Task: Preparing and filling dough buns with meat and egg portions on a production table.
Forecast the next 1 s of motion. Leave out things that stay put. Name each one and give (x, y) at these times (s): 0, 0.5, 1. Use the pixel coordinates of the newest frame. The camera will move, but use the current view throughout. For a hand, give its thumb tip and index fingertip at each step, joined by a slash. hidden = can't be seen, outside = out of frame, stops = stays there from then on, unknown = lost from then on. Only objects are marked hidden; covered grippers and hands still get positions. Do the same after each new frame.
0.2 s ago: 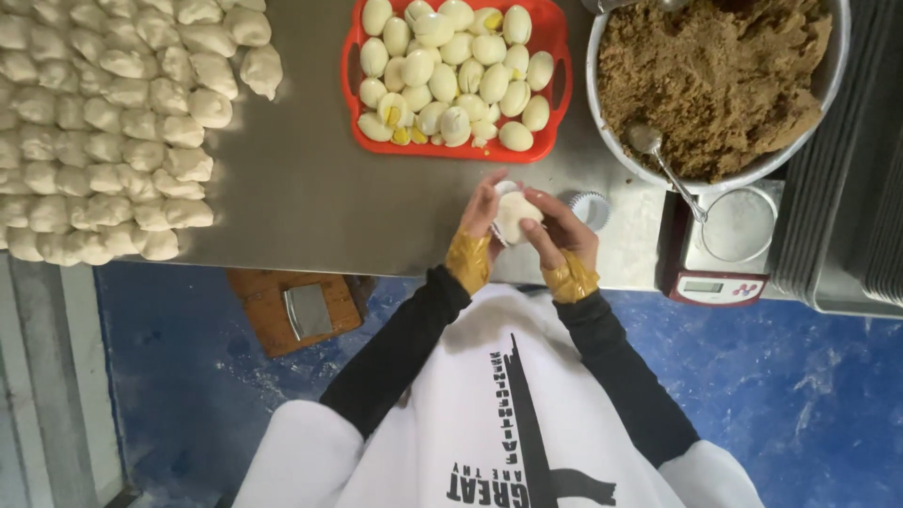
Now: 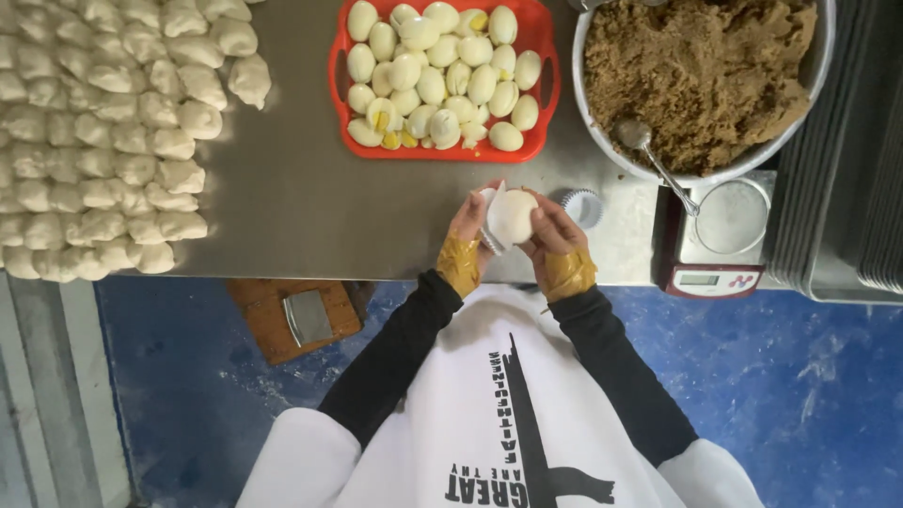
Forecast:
round white dough bun: (512, 216) (499, 232) (544, 243)
white fluted paper liner: (491, 219) (502, 198) (515, 209)
left hand: (469, 194)/(499, 182) (463, 172)/(504, 171) (490, 176)/(530, 180)
right hand: (537, 212)/(526, 194) (506, 255)/(518, 215) (572, 239)/(559, 221)

